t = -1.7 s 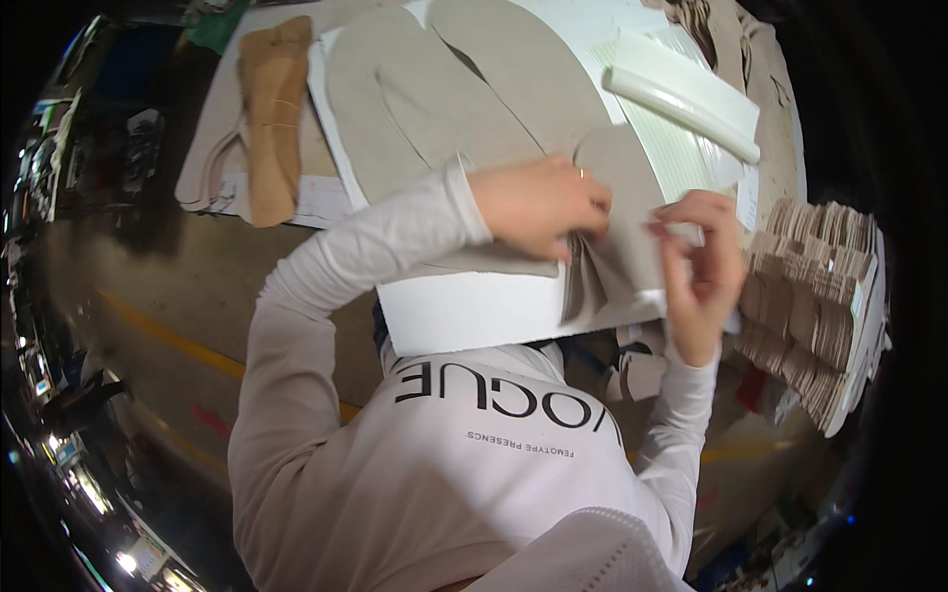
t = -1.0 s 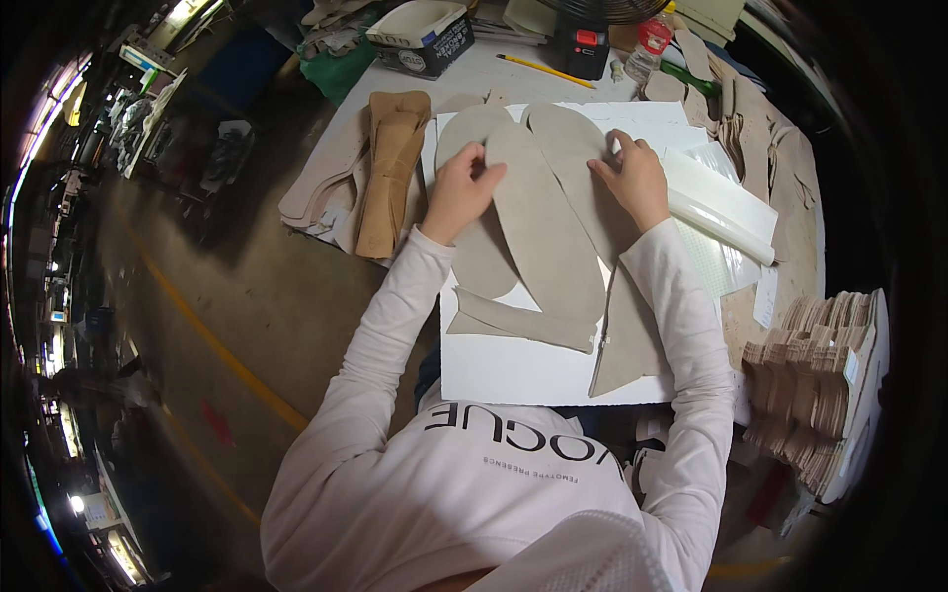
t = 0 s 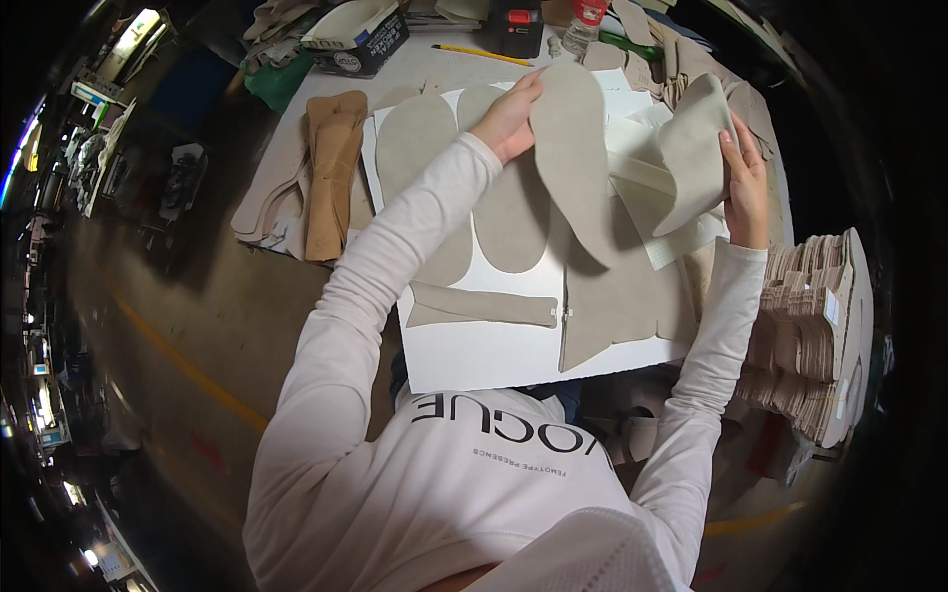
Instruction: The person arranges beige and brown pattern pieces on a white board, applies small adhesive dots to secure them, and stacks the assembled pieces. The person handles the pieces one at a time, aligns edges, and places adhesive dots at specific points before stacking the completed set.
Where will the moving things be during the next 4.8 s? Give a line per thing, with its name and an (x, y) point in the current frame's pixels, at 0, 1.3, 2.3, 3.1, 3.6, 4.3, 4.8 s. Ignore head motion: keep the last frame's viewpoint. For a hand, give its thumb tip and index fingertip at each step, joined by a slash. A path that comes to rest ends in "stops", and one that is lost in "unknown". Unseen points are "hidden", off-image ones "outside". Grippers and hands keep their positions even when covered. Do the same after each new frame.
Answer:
beige insole piece: (572, 160) (585, 184) (575, 127) stops
beige insole piece: (693, 151) (622, 166) (631, 125) stops
pale green sticker sheet: (640, 155) (681, 174) (755, 134) (623, 149) (645, 202) (662, 189) (643, 182)
pale green sticker sheet: (659, 225) (659, 225) (769, 207) (687, 241) (616, 234) stops
left hand: (542, 79)/(553, 68) (577, 94)/(595, 87) (632, 231)/(637, 211) (521, 313)/(544, 295) (536, 193)/(539, 184) (553, 184)/(545, 125) (591, 156)/(572, 123)
right hand: (722, 128)/(716, 110) (714, 187)/(750, 175) (804, 192)/(816, 182) (716, 183)/(718, 169) (714, 226)/(713, 231) (723, 214)/(729, 197) (716, 190)/(695, 183)

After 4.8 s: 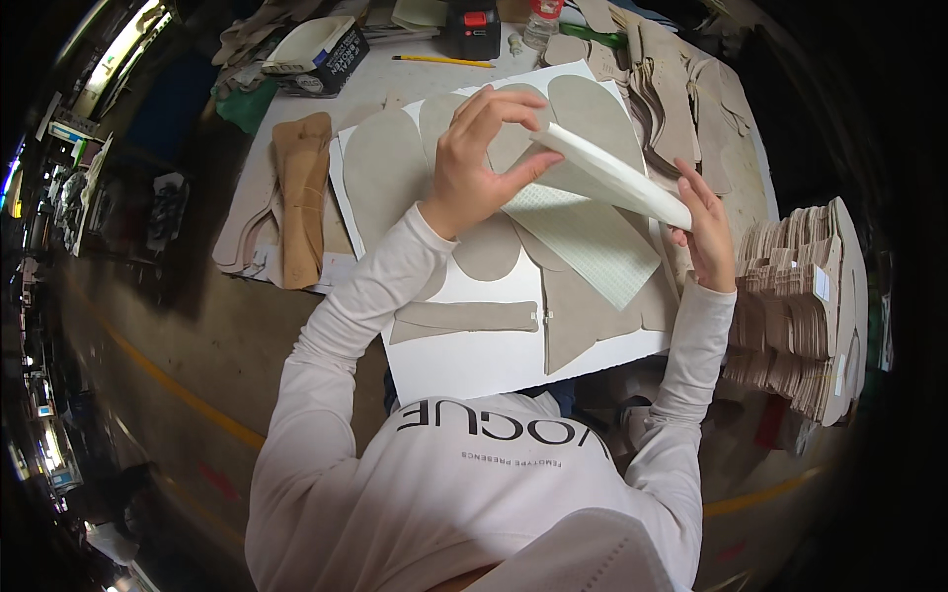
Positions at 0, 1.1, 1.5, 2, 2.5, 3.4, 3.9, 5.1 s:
pale green sticker sheet: (613, 175) (556, 137) (561, 209) (555, 207) (557, 214) (679, 171) (705, 203) (705, 203)
pale green sticker sheet: (588, 237) (588, 237) (588, 237) (588, 237) (588, 237) (658, 217) (686, 192) hidden
left hand: (555, 155)/(530, 124) (513, 133)/(505, 106) (543, 184)/(541, 177) (551, 177)/(549, 177) (554, 181)/(552, 183) (559, 136)/(566, 99) (571, 254)/(595, 210) (488, 298)/(501, 253)
right hand: (691, 174)/(670, 169) (653, 146)/(658, 122) (589, 173)/(586, 157) (592, 173)/(594, 163) (594, 178)/(594, 160) (690, 197)/(725, 172) (594, 159)/(598, 154) (574, 160)/(572, 158)

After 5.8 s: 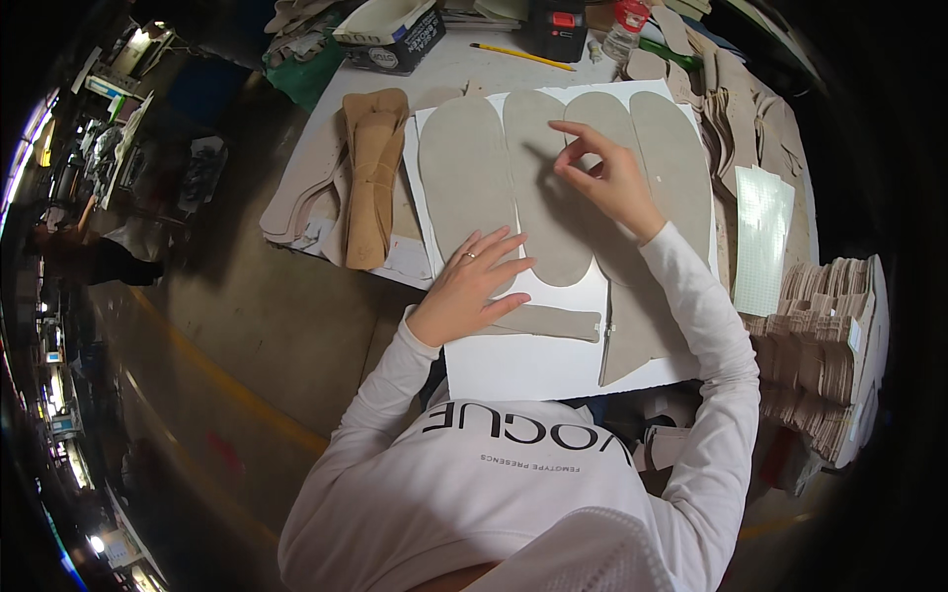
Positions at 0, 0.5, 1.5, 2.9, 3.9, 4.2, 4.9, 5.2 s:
bundle of brown leather pieces: (372, 178) (372, 178) (356, 157) (484, 213) (490, 212) (478, 209) (494, 149) (562, 163)
brown leather insole pieces: hidden hidden hidden hidden hidden (463, 251) (492, 244) (478, 237)
left hand: (521, 300)/(532, 262) (523, 301)/(536, 263) (365, 210)/(352, 167) (488, 249)/(490, 198) (485, 216)/(477, 171) (422, 164)/(409, 137) (470, 161)/(459, 135) (545, 146)/(532, 106)
right hand: (564, 166)/(551, 127) (530, 171)/(508, 135) (424, 155)/(408, 144) (530, 69)/(540, 68) (531, 204)/(509, 162) (506, 173)/(499, 138) (526, 119)/(518, 113) (623, 137)/(593, 144)

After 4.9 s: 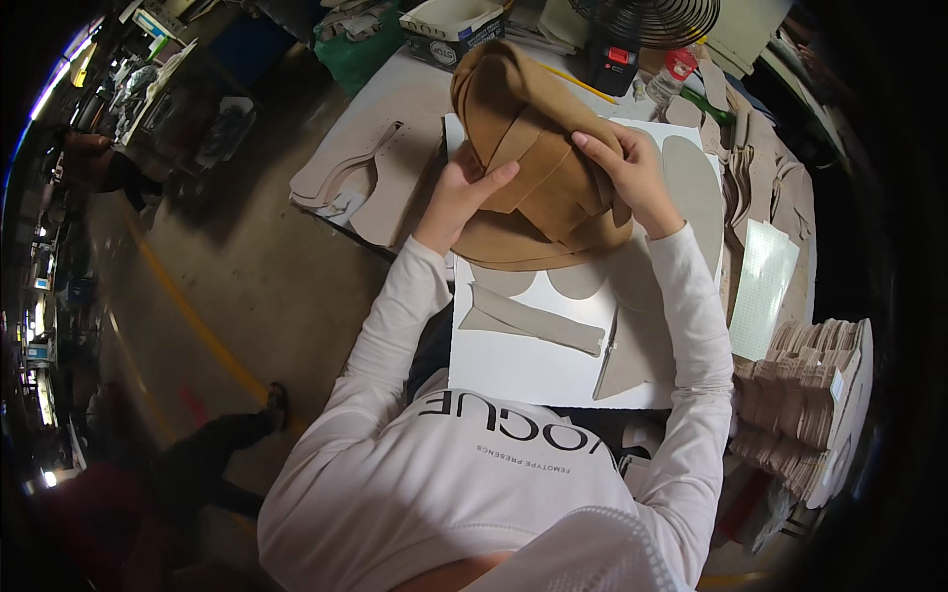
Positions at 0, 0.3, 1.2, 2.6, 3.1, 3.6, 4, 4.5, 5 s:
bundle of brown leather pieces: (536, 160) (594, 185) hidden hidden hidden hidden hidden hidden hidden
brown leather strip: hidden hidden (611, 211) (615, 251) (615, 238) (694, 251) (682, 249) (665, 258) (723, 322)
brown leather insole pieces: (518, 246) (518, 238) (534, 208) stops
left hand: (514, 165)/(505, 140) (584, 166)/(577, 128) (581, 202)/(572, 201) (532, 240)/(534, 221) (521, 197)/(506, 201) (618, 202)/(614, 212) (588, 232)/(593, 217) (572, 249)/(576, 231) (664, 375)/(679, 371)
right hand: (572, 138)/(564, 132) (654, 173)/(625, 175) (679, 242)/(677, 219) (613, 285)/(625, 275) (645, 256)/(637, 249) (668, 225)/(651, 212) (663, 255)/(661, 242) (657, 270)/(665, 251) (708, 258)/(709, 249)

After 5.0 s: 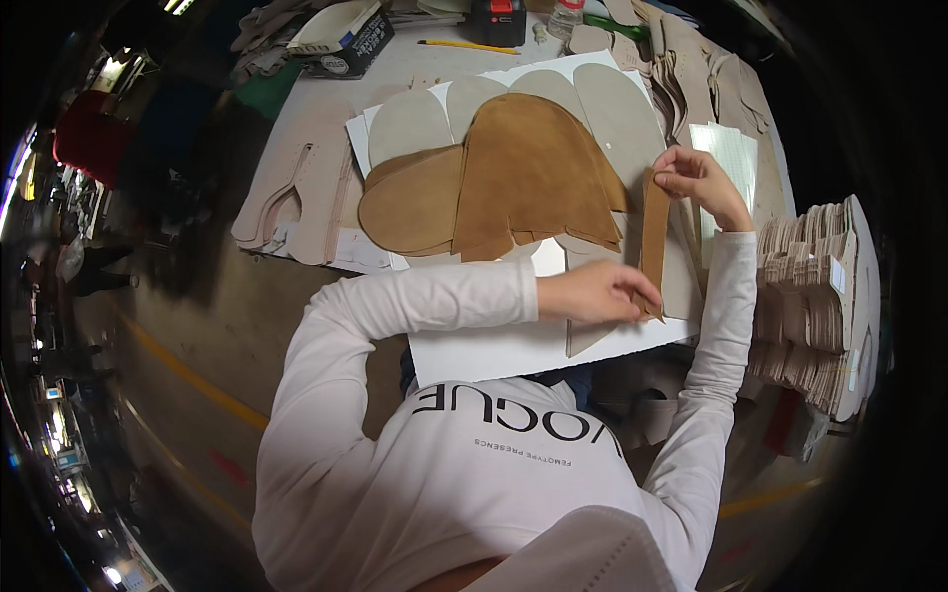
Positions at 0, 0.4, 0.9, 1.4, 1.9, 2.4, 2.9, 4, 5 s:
brown leather strip: (653, 240) (652, 195) stops
brown leather shoe upper piece: (533, 175) (533, 175) (541, 161) (656, 153) (532, 163) (530, 172) (529, 173) (599, 214) (549, 287)
brown leather shoe upper piece: hidden hidden hidden (530, 175) (530, 175) hidden hidden (568, 301) hidden
left hand: (639, 313)/(656, 304) (501, 189)/(485, 184) (469, 173)/(451, 171) (483, 152)/(475, 138) (479, 153)/(472, 127) (475, 176)/(465, 150) (476, 178)/(457, 171) (500, 295)/(530, 207) (494, 109)/(488, 106)
right hand: (657, 177)/(656, 168) (623, 161)/(629, 156) (597, 131)/(609, 130) (652, 107)/(617, 90) (585, 173)/(577, 124) (586, 199)/(590, 153) (579, 181)/(585, 135) (635, 260)/(628, 213) (526, 139)/(533, 134)

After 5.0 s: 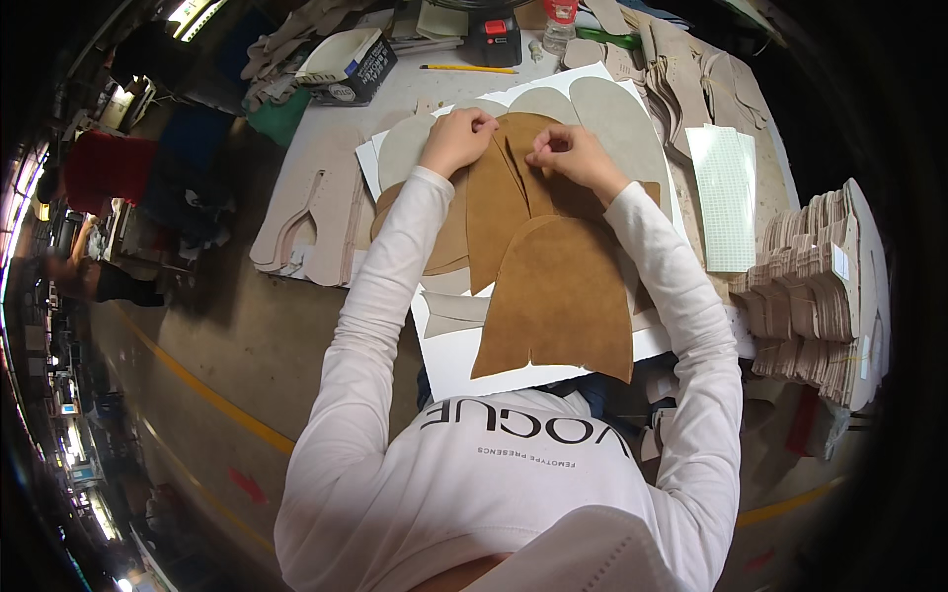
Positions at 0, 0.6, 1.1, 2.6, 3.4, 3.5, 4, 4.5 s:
brown leather strip: (512, 170) (532, 189) (541, 189) (651, 279) stops
brown leather shoe upper piece: (539, 195) (539, 195) (539, 195) (520, 107) (534, 180) (533, 174) (562, 244) (565, 299)
brown leather shoe upper piece: hidden hidden hidden (549, 195) (537, 191) (536, 186) (562, 253) (563, 306)
left hand: (496, 129)/(491, 127) (501, 118)/(502, 111) (488, 128)/(474, 124) (462, 138)/(457, 87) (498, 199)/(477, 195) (498, 184)/(481, 179) (486, 297)/(503, 243) (486, 294)/(494, 258)
right hand: (529, 157)/(536, 151) (519, 151)/(515, 135) (537, 153)/(545, 152) (593, 106)/(571, 82) (586, 172)/(569, 129) (590, 162)/(563, 127) (650, 271)/(640, 222) (662, 288)/(666, 244)

